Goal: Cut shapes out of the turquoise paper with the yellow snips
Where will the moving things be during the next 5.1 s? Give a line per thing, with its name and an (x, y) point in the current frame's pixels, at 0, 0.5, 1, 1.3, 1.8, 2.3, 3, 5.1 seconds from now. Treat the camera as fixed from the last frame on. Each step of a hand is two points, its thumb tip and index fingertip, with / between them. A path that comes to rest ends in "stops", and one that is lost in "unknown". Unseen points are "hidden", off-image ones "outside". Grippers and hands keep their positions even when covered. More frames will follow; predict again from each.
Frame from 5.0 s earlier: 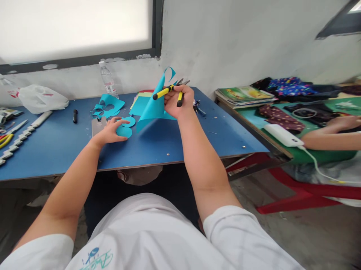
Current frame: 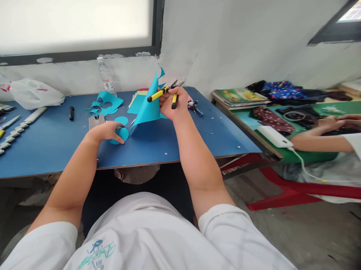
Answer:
yellow-handled snips: hidden (167, 90) (167, 90) (166, 90) (167, 89) (165, 90) (166, 90) (180, 84)
left hand: (126, 145)/(125, 129) (127, 125)/(119, 116) (128, 127)/(124, 116) (130, 129)/(127, 123) (127, 136)/(123, 125) (123, 142)/(120, 131) (124, 142)/(121, 133) unknown

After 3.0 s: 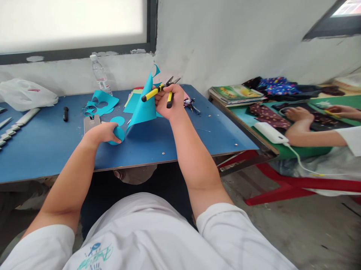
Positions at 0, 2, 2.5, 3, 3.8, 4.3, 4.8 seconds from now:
yellow-handled snips: (161, 89) (175, 82) (164, 86) (163, 86) (163, 87) (145, 98) hidden
turquoise paper sheet with cut edge: (143, 106) (146, 104) (135, 118) (121, 110) (121, 102) (106, 121) (111, 133)
right hand: (163, 83)/(161, 86) (178, 86)/(175, 83) (164, 93)/(154, 95) unknown

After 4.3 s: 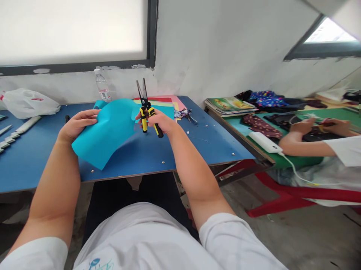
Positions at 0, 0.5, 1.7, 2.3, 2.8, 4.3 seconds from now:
yellow-handled snips: (147, 110) hidden hidden (152, 104) (138, 116) (130, 124)
turquoise paper sheet with cut edge: (108, 130) (112, 142) hidden (128, 107) (92, 108) (79, 108)
left hand: (101, 121)/(103, 115) (105, 124)/(108, 120) (78, 106)/(117, 99) (118, 106)/(119, 103) (98, 104)/(97, 102) (100, 101)/(88, 96)

